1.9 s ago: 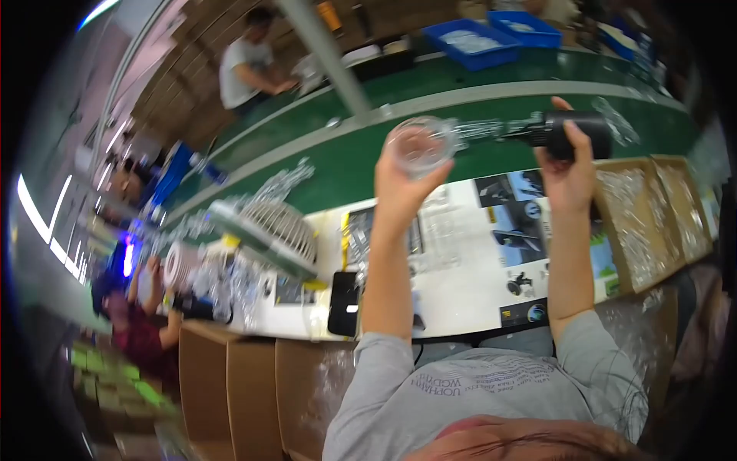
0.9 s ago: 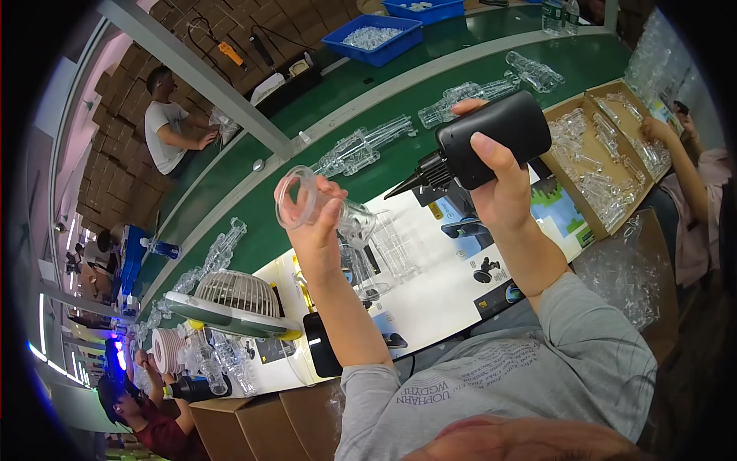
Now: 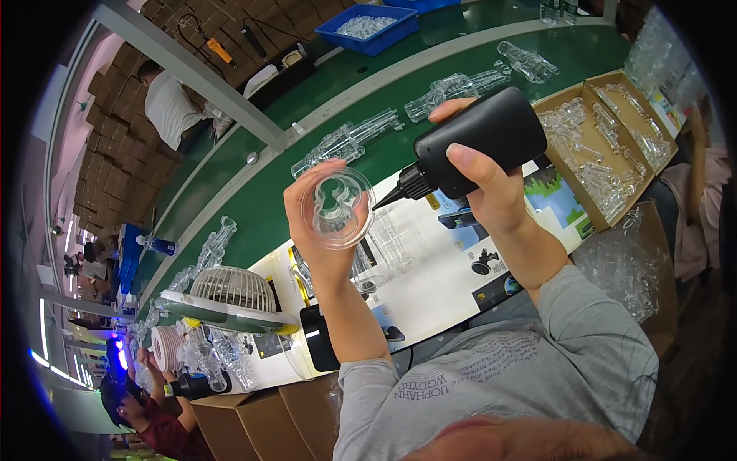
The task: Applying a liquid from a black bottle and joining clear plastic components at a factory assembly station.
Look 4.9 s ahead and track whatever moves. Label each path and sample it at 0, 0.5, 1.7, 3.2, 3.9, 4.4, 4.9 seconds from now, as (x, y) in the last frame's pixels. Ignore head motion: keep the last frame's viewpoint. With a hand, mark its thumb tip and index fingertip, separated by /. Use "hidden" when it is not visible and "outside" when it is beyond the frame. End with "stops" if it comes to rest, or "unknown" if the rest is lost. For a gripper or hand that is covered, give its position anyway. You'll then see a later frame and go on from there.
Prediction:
black squeeze bottle with nozzle: (474, 144) (473, 145) (485, 165) hidden (489, 154) stops
clear plastic tube piece with round flange: (339, 206) hidden (332, 206) (335, 207) (343, 221) (350, 231) (359, 235)
right hand: (451, 155)/(443, 111) (450, 157)/(443, 114) (460, 183)/(451, 132) unknown

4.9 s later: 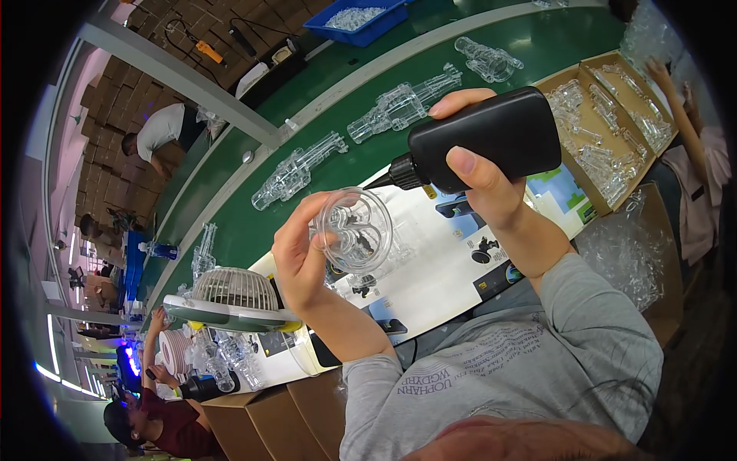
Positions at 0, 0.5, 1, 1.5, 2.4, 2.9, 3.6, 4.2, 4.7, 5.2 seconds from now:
black squeeze bottle with nozzle: (477, 142) (477, 145) (471, 159) (464, 169) (463, 105) (450, 170) (437, 176) (434, 173) stops
clear plastic tube piece with round flange: (351, 230) (362, 232) (367, 222) (362, 214) (321, 196) (315, 208) (317, 203) (450, 185) (460, 135) (466, 67)
clear plastic body with side tubes: (488, 60) (488, 60) (488, 60) (488, 60) (488, 60) (488, 60) (488, 60) (488, 60) (488, 60) (438, 77)
left hand: (337, 233)/(331, 196) (353, 232)/(350, 200) (361, 223)/(357, 193) (363, 212)/(356, 183) (336, 203)/(298, 172) (341, 220)/(292, 178) (342, 212)/(295, 176) (449, 200)/(413, 180) (367, 196)/(343, 166) (233, 249)/(219, 231)
right hand: (450, 157)/(440, 110) (451, 161)/(439, 116) (444, 178)/(429, 132) (449, 186)/(432, 129) (452, 109)/(453, 73) (454, 158)/(434, 154) (453, 160)/(430, 152) (415, 204)/(413, 150) (432, 155)/(433, 136) (450, 58)/(446, 63)

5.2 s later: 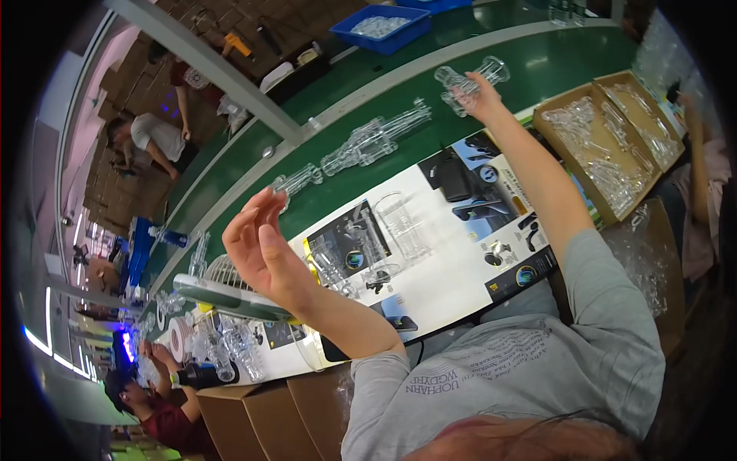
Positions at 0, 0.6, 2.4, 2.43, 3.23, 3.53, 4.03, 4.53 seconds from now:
clear plastic tube piece with round flange: (481, 81) (415, 106) (391, 230) (392, 230) (401, 230) (424, 234) (443, 268) (465, 254)
clear plastic body with side tubes: (457, 88) (335, 126) (286, 252) (287, 252) (294, 252) (307, 283) (358, 296) (371, 286)
left hand: (262, 225)/(250, 207) (294, 172)/(285, 152) (216, 292)/(207, 239) (215, 294)/(206, 239) (219, 295)/(209, 247) (225, 288)/(221, 235) (269, 238)/(272, 174) (305, 263)/(288, 191)
right hand: (468, 72)/(463, 76) (429, 114)/(392, 106) (419, 259)/(373, 207) (419, 259)/(372, 206) (419, 258)/(369, 208) (402, 264)/(366, 228) (384, 276)/(362, 259) (393, 263)/(367, 247)

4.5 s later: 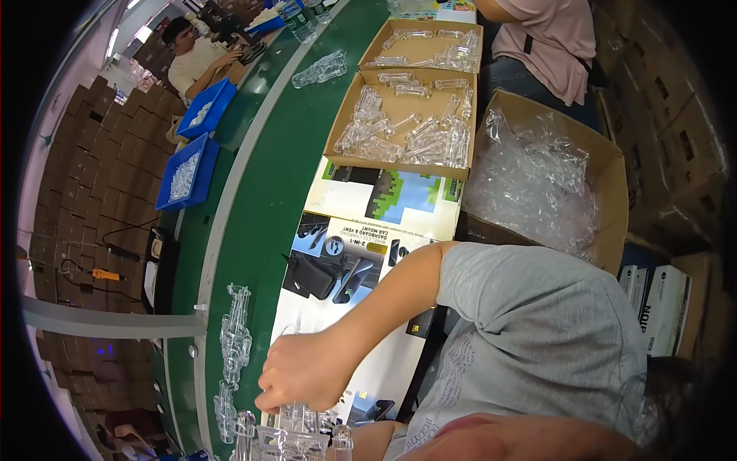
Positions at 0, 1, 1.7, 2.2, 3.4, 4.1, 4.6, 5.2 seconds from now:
black squeeze bottle with nozzle: (311, 277) (311, 277) (311, 277) (311, 277) (320, 277) (226, 217) (230, 221) (234, 311)
clear plastic tube piece with round flange: (298, 418) (193, 315) (260, 170) (266, 161) (221, 257) stops
clear plastic body with side tubes: (290, 446) (214, 356) (244, 215) (250, 208) (214, 301) stops
clear plastic tube piece with round flange: (314, 343) (314, 343) (314, 343) (314, 343) (328, 344) (332, 324) (227, 341) (221, 381)
left hand: (249, 454)/(203, 419) (293, 396)/(186, 405) (213, 438)/(186, 434) (213, 431)/(184, 427) (311, 320)/(283, 316) (326, 304)/(274, 294) (257, 331)/(201, 333) (239, 365)/(209, 360)
right hand: (311, 398)/(282, 405) (251, 341)/(213, 344) (260, 211)/(245, 215) (263, 206)/(251, 207) (314, 263)/(304, 276) (227, 222)/(210, 191) (240, 193)/(221, 187) (239, 295)/(217, 265)

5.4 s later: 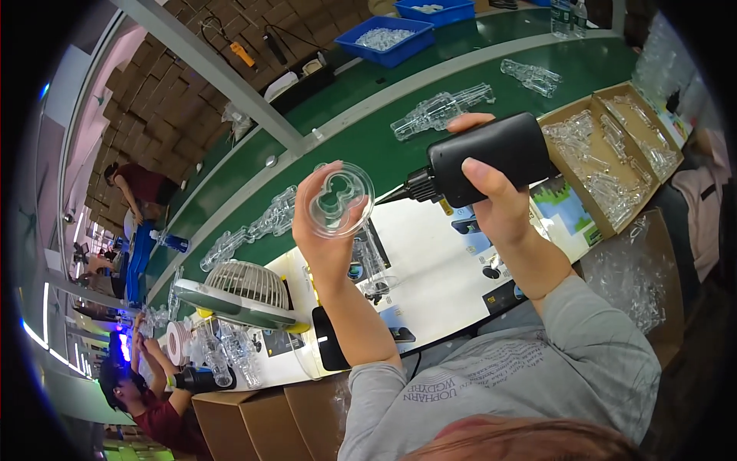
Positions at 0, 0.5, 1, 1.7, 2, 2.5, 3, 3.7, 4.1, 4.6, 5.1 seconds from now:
black squeeze bottle with nozzle: (481, 160) (467, 173) (469, 167) (480, 160) (483, 156) stops
clear plastic tube piece with round flange: (339, 199) (339, 204) (341, 204) (342, 210) (341, 205) (345, 206) (348, 201) (353, 207) (352, 200) (355, 199) (360, 207)
left hand: (364, 196)/(331, 168) (366, 197)/(330, 171) (366, 198)/(331, 172) (370, 202)/(330, 181) (370, 200)/(316, 184) (374, 204)/(308, 183) (381, 207)/(322, 172) (373, 208)/(330, 183) (366, 212)/(316, 185) (345, 213)/(309, 182) (332, 210)/(320, 179)
right hand: (464, 169)/(456, 123) (452, 187)/(442, 143) (456, 183)/(445, 139) (461, 172)/(452, 129) (460, 167)/(451, 125) (463, 163)/(456, 122) stops

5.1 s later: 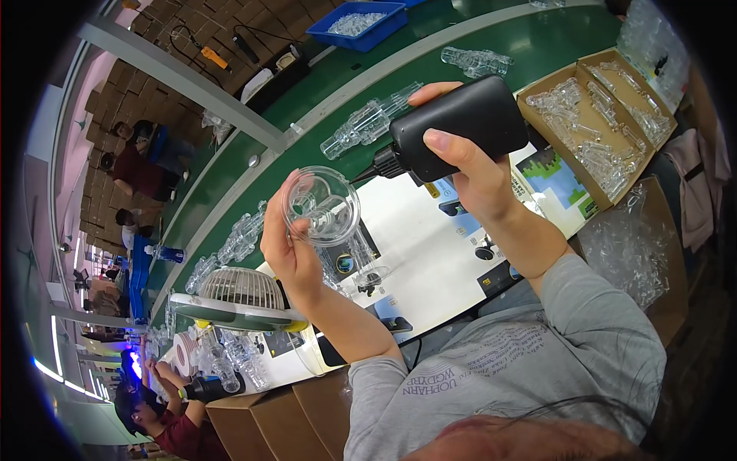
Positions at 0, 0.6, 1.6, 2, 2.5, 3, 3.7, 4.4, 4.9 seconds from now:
black squeeze bottle with nozzle: (453, 131) (401, 132) (385, 210) (385, 210) (385, 210) (385, 210) hidden hidden hidden
clear plastic tube piece with round flange: (322, 209) (269, 204) (349, 168) (473, 64) (466, 60) (356, 169) (374, 213) (368, 221) (366, 213)
clear plastic body with side tubes: (478, 63) (478, 63) (478, 63) (451, 74) (437, 67) (276, 174) (263, 252) (259, 253) (258, 267)
left hand: (305, 210)/(291, 179) (248, 210)/(236, 191) (347, 183)/(305, 160) (304, 186)/(262, 167) (304, 175)/(276, 154) (242, 203)/(259, 180) (197, 296)/(194, 253) (199, 301)/(194, 256) (202, 327)/(187, 273)
right hand: (434, 142)/(420, 101) (377, 153)/(371, 116) (356, 214)/(332, 152) (457, 57)/(459, 56) (455, 54)/(456, 57) (365, 197)/(344, 156) (404, 231)/(366, 185) (399, 232)/(354, 194) (390, 223)/(350, 188)

